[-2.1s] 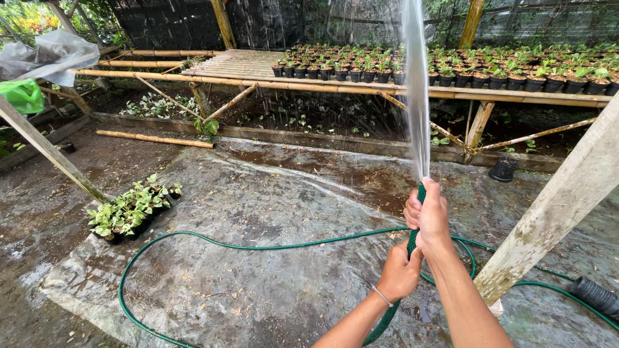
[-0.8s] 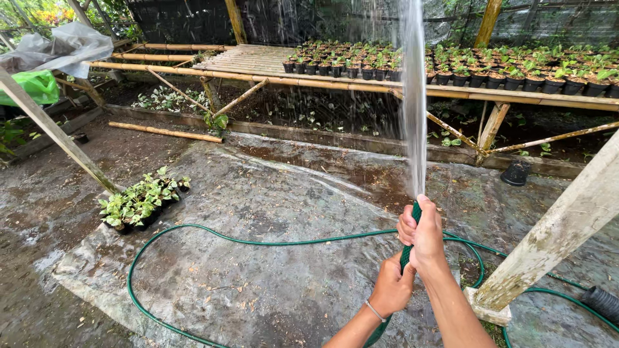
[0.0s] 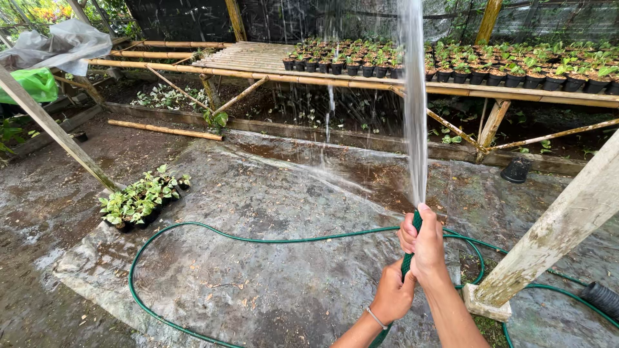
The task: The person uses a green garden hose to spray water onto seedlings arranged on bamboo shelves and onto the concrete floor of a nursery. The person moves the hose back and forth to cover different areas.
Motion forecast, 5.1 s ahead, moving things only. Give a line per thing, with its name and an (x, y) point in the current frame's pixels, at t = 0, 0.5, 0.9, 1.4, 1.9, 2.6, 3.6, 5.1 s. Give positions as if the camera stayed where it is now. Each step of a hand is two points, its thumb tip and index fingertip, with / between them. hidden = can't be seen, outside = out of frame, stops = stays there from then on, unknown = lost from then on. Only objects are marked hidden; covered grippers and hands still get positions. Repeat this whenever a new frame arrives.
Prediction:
green garden hose: (407, 262) (404, 261) (405, 257) (405, 258) (405, 259) (406, 260) (431, 276) (464, 292)
left hand: (417, 267)/(417, 272) (415, 266)/(415, 274) (415, 262)/(416, 266) (415, 261)/(417, 264) (415, 263)/(419, 265) (415, 266)/(418, 269) (440, 282)/(442, 283) (474, 301)/(474, 304)
right hand: (425, 205)/(417, 235) (423, 204)/(415, 234) (425, 199)/(417, 229) (424, 199)/(416, 229) (424, 200)/(417, 230) (425, 201)/(417, 232) (458, 215)/(446, 246) (505, 232)/(488, 264)

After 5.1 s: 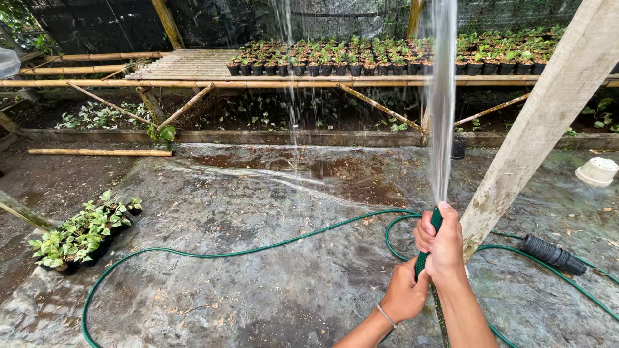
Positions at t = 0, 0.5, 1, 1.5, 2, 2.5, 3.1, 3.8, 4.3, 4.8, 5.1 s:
green garden hose: (421, 262) (421, 263) (426, 261) (454, 288) (530, 272) (563, 235) (539, 218) (535, 213) (531, 208) stops
left hand: (430, 268)/(430, 272) (429, 269)/(431, 270) (434, 267)/(432, 271) (461, 296)/(460, 299) (535, 280)/(536, 280) (567, 239)/(567, 245) (543, 225)/(544, 230) (540, 220)/(539, 225) (535, 215)/(535, 223) stops
right hand: (446, 202)/(436, 233) (444, 203)/(435, 234) (448, 201)/(441, 233) (481, 225)/(472, 258) (549, 203)/(548, 238) (578, 163)/(578, 198) (555, 148)/(553, 182) (556, 141)/(553, 176) (553, 137)/(550, 171) stops

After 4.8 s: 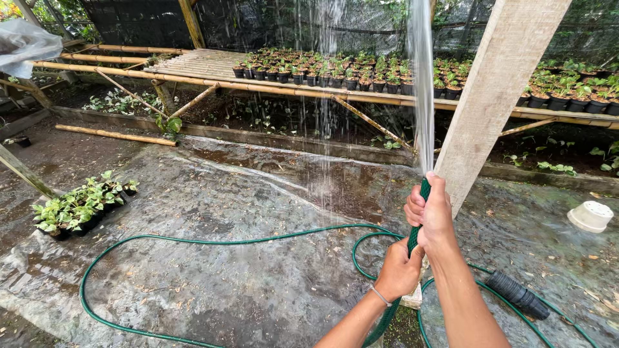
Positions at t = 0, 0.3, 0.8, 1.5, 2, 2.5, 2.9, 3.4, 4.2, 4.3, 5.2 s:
green garden hose: (413, 238) (413, 238) (413, 237) (410, 238) (412, 240) (422, 252) (454, 274) (467, 281) (450, 272) stops
left hand: (423, 245)/(424, 253) (424, 244)/(423, 254) (422, 244)/(421, 253) (420, 247)/(422, 253) (422, 247)/(422, 256) (432, 260)/(429, 269) (464, 281)/(462, 289) (476, 292)/(476, 299) (458, 282)/(456, 291) stops
right hand: (433, 171)/(426, 204) (432, 172)/(426, 204) (431, 172)/(426, 205) (429, 173)/(422, 205) (431, 176)/(423, 207) (447, 188)/(437, 219) (491, 210)/(476, 243) (504, 214)/(490, 248) (486, 209)/(471, 240) (485, 208)/(470, 240) (481, 210)/(466, 241)

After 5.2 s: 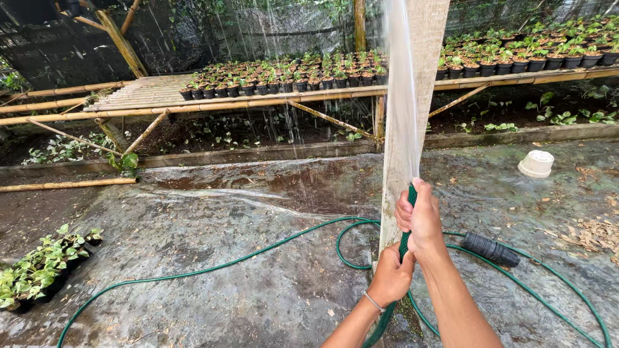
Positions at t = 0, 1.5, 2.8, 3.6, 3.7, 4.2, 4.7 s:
green garden hose: (404, 244) (400, 281) (401, 280) (405, 291) (411, 298) outside outside
left hand: (415, 250)/(417, 258) (411, 285)/(410, 290) (412, 285)/(415, 288) (417, 297)/(419, 299) (421, 304)/(424, 303) outside outside
right hand: (420, 179)/(413, 210) (414, 220)/(409, 251) (416, 221)/(409, 251) (417, 231)/(413, 264) (423, 237)/(419, 268) (509, 261)/(505, 303) outside

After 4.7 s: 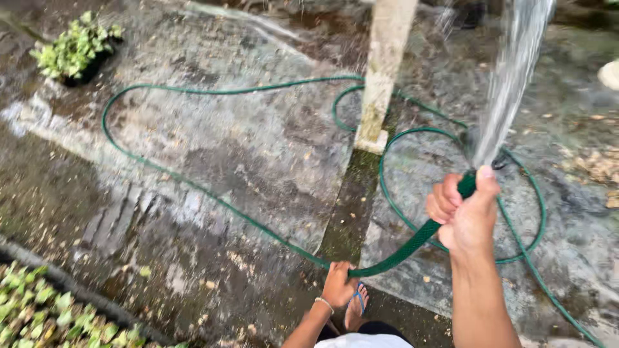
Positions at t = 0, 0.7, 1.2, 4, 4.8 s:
green garden hose: (406, 250) (517, 252) (613, 232) outside outside
left hand: (354, 284)/(351, 272) (436, 293)/(432, 294) (496, 290)/(486, 296) outside outside/(607, 156)
right hand: (491, 167)/(460, 208) outside outside outside outside

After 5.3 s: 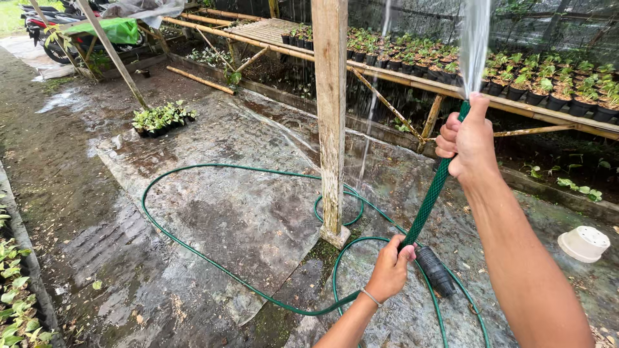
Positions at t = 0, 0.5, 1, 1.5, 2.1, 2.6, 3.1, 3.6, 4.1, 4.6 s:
green garden hose: (430, 198) (427, 200) (426, 204) (415, 214) (416, 206) (423, 211) (434, 222) (437, 224) stops
left hand: (411, 246)/(412, 246) (409, 248)/(410, 249) (410, 251)/(408, 254) (404, 256)/(402, 259) (403, 252)/(400, 255) (407, 258)/(405, 261) (417, 269)/(415, 268) (419, 271)/(419, 269) stops
right hand: (480, 89)/(466, 128) (473, 94)/(460, 132) (467, 101)/(456, 135) (451, 113)/(438, 147) (455, 110)/(444, 143) (465, 117)/(453, 149) (478, 130)/(465, 161) (484, 132)/(470, 162) stops

